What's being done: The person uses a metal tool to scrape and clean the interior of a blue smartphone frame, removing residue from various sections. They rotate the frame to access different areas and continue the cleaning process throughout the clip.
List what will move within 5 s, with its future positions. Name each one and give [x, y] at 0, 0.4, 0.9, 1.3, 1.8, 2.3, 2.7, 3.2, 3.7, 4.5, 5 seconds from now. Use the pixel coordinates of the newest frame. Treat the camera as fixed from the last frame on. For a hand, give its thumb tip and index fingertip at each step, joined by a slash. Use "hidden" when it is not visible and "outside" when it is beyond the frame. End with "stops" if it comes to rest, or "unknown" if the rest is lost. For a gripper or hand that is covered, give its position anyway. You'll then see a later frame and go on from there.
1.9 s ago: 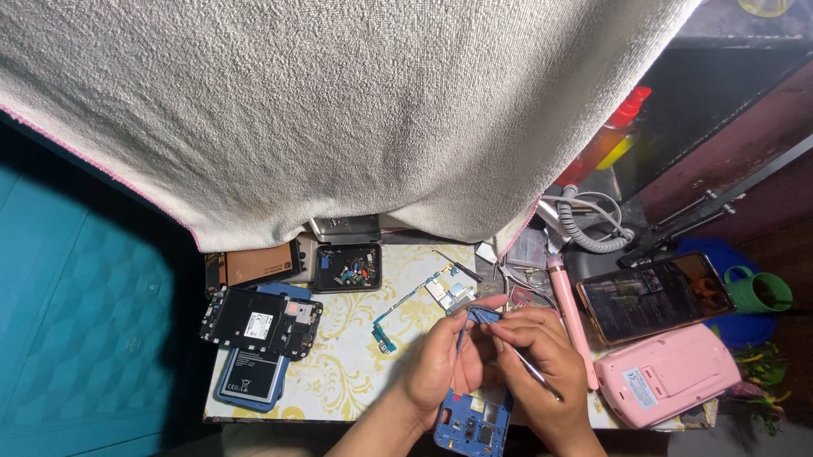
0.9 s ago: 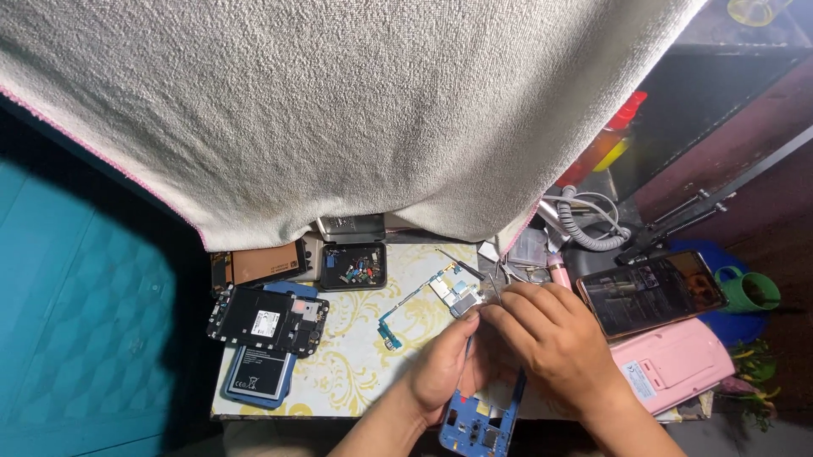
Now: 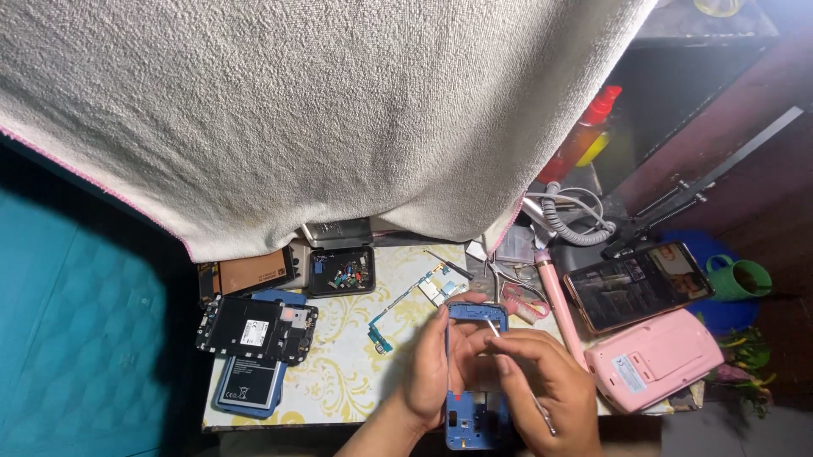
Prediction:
thin metal scraping tool: [521, 374] [484, 360] [483, 358] [483, 357] [492, 358] [488, 356] [493, 357] [489, 350] stops
left hand: [445, 308]/[480, 300] [445, 311]/[481, 299] [447, 309]/[478, 299] [446, 310]/[479, 299] [443, 312]/[476, 293] [440, 310]/[476, 288] [442, 311]/[477, 289] [439, 306]/[475, 290] [455, 310]/[473, 290] stops
right hand: [506, 364]/[494, 342] [473, 355]/[470, 345] [473, 351]/[471, 343] [471, 351]/[469, 341] [481, 347]/[483, 340] [479, 349]/[474, 337] [481, 346]/[479, 338] [479, 345]/[470, 332] stops

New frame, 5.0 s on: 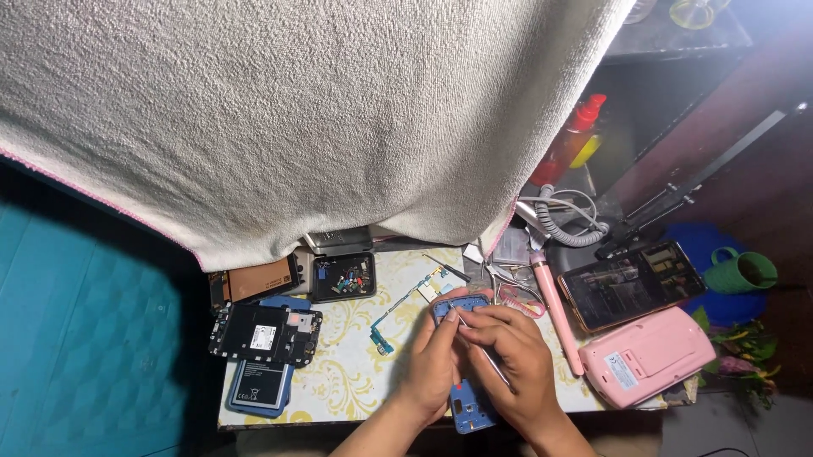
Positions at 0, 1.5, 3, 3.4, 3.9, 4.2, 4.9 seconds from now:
blue smartphone frame: [467, 364] [463, 364] [416, 359] [420, 364] stops
thin metal scraping tool: [485, 352] [495, 351] [455, 347] [452, 347] [452, 350] [451, 345] [458, 350]
left hand: [454, 313]/[466, 292] [461, 317]/[457, 298] [372, 317]/[415, 291] [376, 321]/[416, 287] stops
right hand: [474, 346]/[466, 334] [483, 342]/[481, 330] [442, 341]/[436, 328] [439, 343]/[436, 333] [438, 343]/[441, 335] [439, 340]/[433, 331] [441, 339]/[444, 332]

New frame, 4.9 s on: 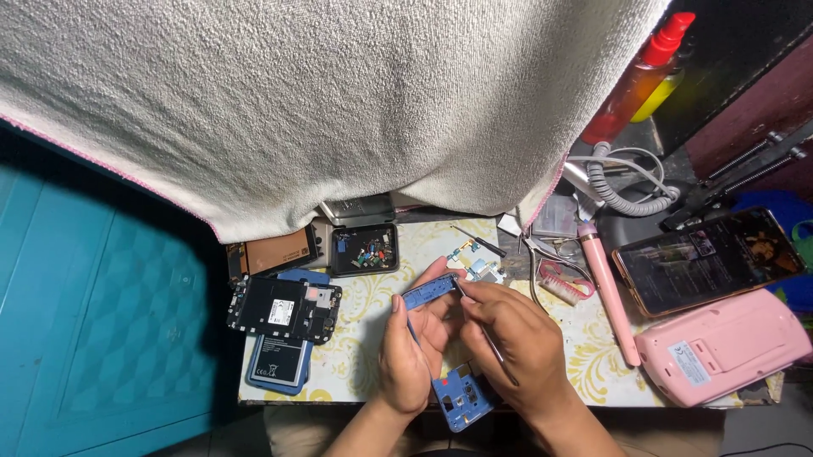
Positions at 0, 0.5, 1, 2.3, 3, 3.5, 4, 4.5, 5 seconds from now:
blue smartphone frame: [447, 352] [445, 351] [447, 354] [446, 356] [445, 359] [450, 351] [480, 329] [484, 315] [488, 313]
thin metal scraping tool: [486, 333] [481, 336] [484, 337] [487, 337] [487, 344] [531, 365] [548, 333] [466, 365] [463, 355]
left hand: [395, 299]/[444, 263] [393, 297]/[445, 262] [395, 299]/[448, 265] [396, 301]/[448, 266] [398, 302]/[447, 268] [364, 340]/[410, 286] [410, 297]/[458, 281] [406, 293]/[458, 277] [413, 294]/[461, 277]
right hand: [467, 319]/[470, 312] [459, 322]/[462, 316] [465, 325]/[466, 318] [464, 322]/[470, 315] [461, 323]/[477, 326] [494, 347]/[491, 324] [524, 287]/[509, 255] [448, 351]/[439, 338] [448, 347]/[440, 330]

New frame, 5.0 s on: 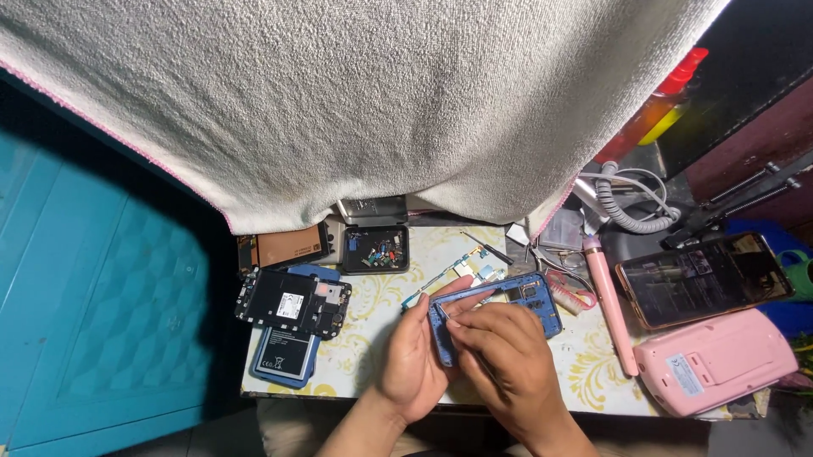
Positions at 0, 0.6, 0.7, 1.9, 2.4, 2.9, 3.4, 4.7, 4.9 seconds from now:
thin metal scraping tool: [474, 355] [502, 352] [484, 357] hidden hidden hidden [480, 359] [472, 355] [486, 355]
right hand: [460, 347]/[452, 330] [483, 336]/[481, 323] [467, 343]/[464, 327] unknown

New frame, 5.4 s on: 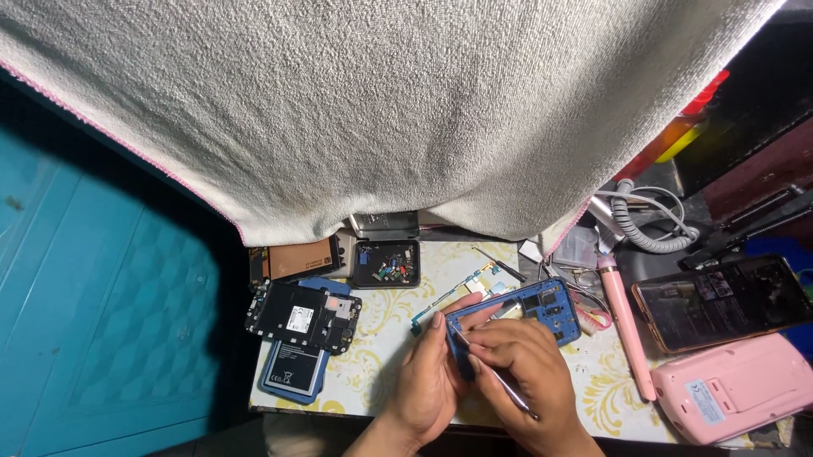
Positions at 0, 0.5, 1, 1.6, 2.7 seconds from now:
thin metal scraping tool: [498, 376] [498, 364] [533, 363] [550, 353] [530, 300]
left hand: [438, 314]/[478, 298] [436, 316]/[473, 297] [432, 317]/[470, 298] [431, 315]/[467, 297] [452, 323]/[488, 306]
right hand: [477, 360]/[478, 359] [485, 354]/[486, 347] [511, 339]/[515, 336] [528, 331]/[531, 330] [499, 311]/[497, 299]

